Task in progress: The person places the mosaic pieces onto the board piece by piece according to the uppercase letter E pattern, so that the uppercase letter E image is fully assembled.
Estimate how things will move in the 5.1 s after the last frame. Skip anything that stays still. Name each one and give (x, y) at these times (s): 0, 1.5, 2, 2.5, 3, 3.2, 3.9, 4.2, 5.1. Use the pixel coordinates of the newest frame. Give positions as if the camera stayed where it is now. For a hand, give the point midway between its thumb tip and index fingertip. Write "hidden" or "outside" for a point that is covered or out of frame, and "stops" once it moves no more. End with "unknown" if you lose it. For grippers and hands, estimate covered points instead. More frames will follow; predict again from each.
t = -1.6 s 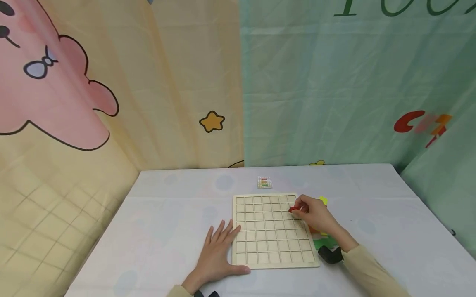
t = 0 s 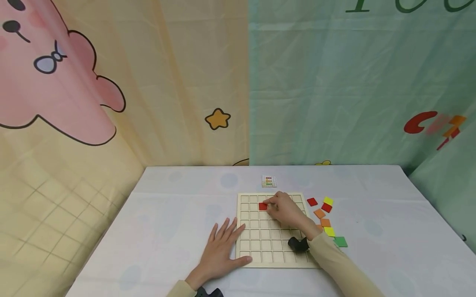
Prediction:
red square tile: (312, 201) (313, 203) (306, 201) (276, 205) stops
right hand: (264, 208) (311, 208) (301, 205) (275, 206) (272, 205) (272, 207) (289, 211) (318, 208) (332, 215)

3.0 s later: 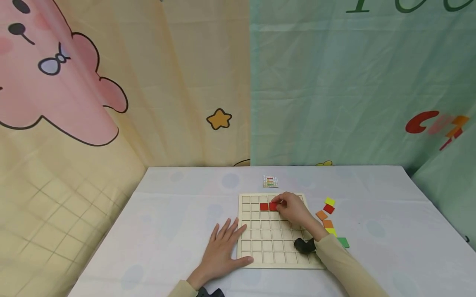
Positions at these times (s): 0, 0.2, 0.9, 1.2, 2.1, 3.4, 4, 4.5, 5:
red square tile: (329, 209) (329, 209) (329, 209) (329, 209) (330, 212) (298, 207) (284, 205) stops
right hand: (273, 206) (274, 207) (290, 211) (319, 208) (333, 215) (299, 208) (285, 206) stops

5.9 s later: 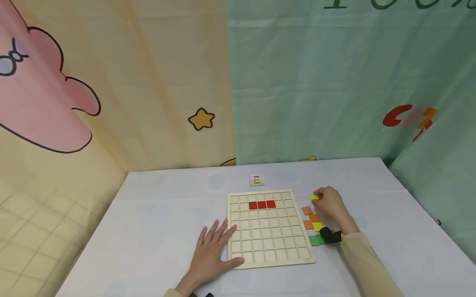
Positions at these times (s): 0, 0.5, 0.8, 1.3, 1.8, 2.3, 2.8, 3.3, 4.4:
yellow square tile: (314, 197) (310, 201) (278, 207) (254, 212) stops
orange square tile: (307, 210) (307, 210) (307, 210) (307, 210) (307, 210) (307, 210) (307, 210) (309, 209) (258, 222)
right hand: (314, 200) (308, 204) (277, 210) (253, 214) (253, 215) (279, 210) (306, 213) (309, 212) (256, 225)

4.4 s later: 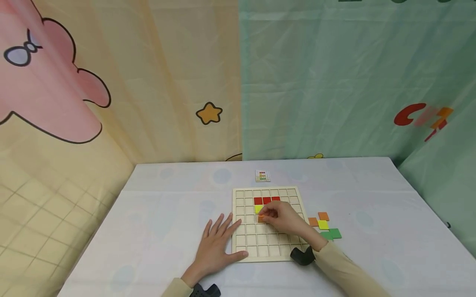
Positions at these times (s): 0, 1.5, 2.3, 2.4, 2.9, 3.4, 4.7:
orange square tile: (313, 222) hidden (313, 221) (313, 220) (297, 212) (270, 217) (270, 219)
right hand: (261, 220) (291, 220) (313, 223) (313, 223) (293, 216) (269, 218) (317, 214)

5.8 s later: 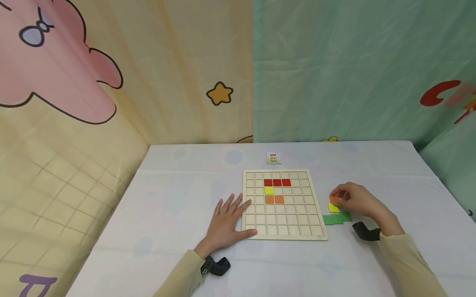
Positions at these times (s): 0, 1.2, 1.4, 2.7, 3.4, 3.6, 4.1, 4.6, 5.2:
orange square tile: (334, 199) (334, 197) (330, 196) (289, 199) stops
yellow square tile: (333, 208) (333, 208) (333, 208) hidden hidden (333, 206) (333, 204) (312, 202) (273, 209)
right hand: (334, 202) (332, 201) (327, 198) (288, 200) (327, 206) (330, 210) (331, 207) (311, 205) (273, 209)

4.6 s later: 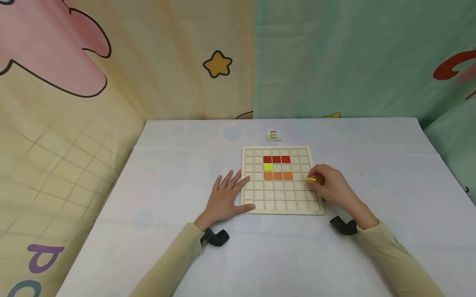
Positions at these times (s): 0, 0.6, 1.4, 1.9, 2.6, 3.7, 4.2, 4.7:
yellow square tile: (311, 179) (271, 185) stops
green square tile: (326, 195) (326, 195) (326, 195) (326, 195) (326, 192) (326, 186) (316, 177) (280, 193)
right hand: (309, 182) (272, 185) (269, 186) (274, 192) (316, 194) (326, 189) (316, 180) (280, 194)

